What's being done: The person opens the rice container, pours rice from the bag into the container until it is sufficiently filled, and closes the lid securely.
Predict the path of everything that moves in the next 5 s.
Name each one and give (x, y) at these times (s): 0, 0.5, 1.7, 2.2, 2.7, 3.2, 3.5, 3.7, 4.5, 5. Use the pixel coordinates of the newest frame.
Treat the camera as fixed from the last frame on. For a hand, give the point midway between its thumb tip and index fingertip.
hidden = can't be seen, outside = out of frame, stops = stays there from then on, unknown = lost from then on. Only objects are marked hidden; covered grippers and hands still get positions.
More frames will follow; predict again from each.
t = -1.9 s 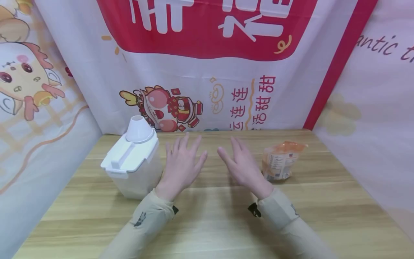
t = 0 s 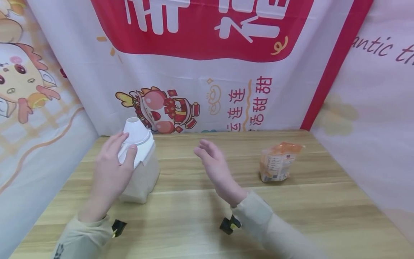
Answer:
white plastic rice container with lid: (133, 165) (133, 165) (134, 164) (144, 161) (155, 158) (164, 156) (171, 156) (177, 157) (189, 158) (192, 159)
left hand: (129, 139) (110, 138) (112, 140) (124, 140) (130, 143) (140, 145) (150, 145) (156, 145) (170, 147) (174, 148)
right hand: (194, 144) (165, 148) (142, 149) (146, 150) (159, 145) (170, 144) (180, 144) (185, 145) (200, 148) (203, 149)

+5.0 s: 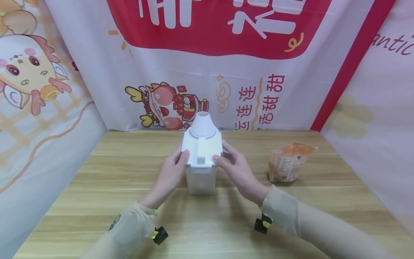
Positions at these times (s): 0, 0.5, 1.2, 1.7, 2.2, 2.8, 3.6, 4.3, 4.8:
white plastic rice container with lid: (202, 157) (208, 159) (215, 164) (219, 166) stops
left hand: (184, 145) (189, 147) (195, 153) (199, 154) (199, 155) (196, 153) stops
right hand: (213, 146) (219, 149) (227, 154) (231, 156) (232, 157) (230, 154) (225, 159) (221, 164) (221, 164)

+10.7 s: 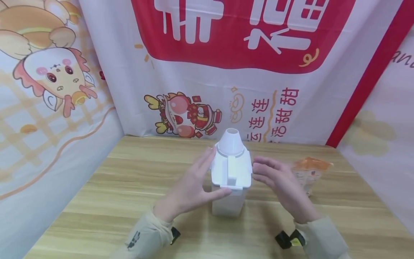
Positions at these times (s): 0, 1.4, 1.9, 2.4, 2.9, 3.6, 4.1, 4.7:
left hand: (221, 168) (224, 176) stops

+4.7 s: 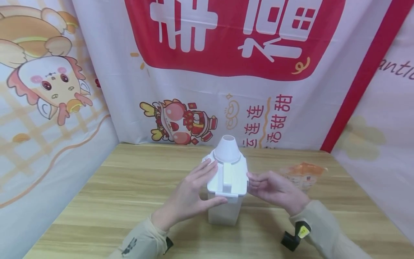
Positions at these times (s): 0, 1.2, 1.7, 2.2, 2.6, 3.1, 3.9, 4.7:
left hand: (219, 184) (219, 184) (219, 184) (218, 184) (216, 177) (222, 175) (224, 176) (217, 177)
right hand: (244, 174) (247, 170) (247, 171) (246, 172) (252, 161) (243, 143) (234, 156) (244, 166)

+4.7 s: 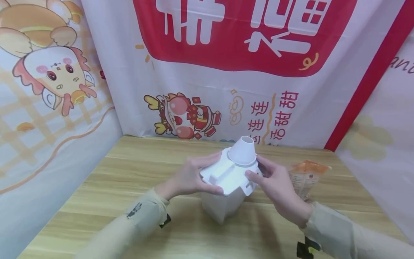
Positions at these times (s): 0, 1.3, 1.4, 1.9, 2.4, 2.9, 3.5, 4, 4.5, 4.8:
left hand: (220, 172) (213, 174) (212, 173) (204, 163) (202, 162) (199, 159) (198, 159) (197, 160) stops

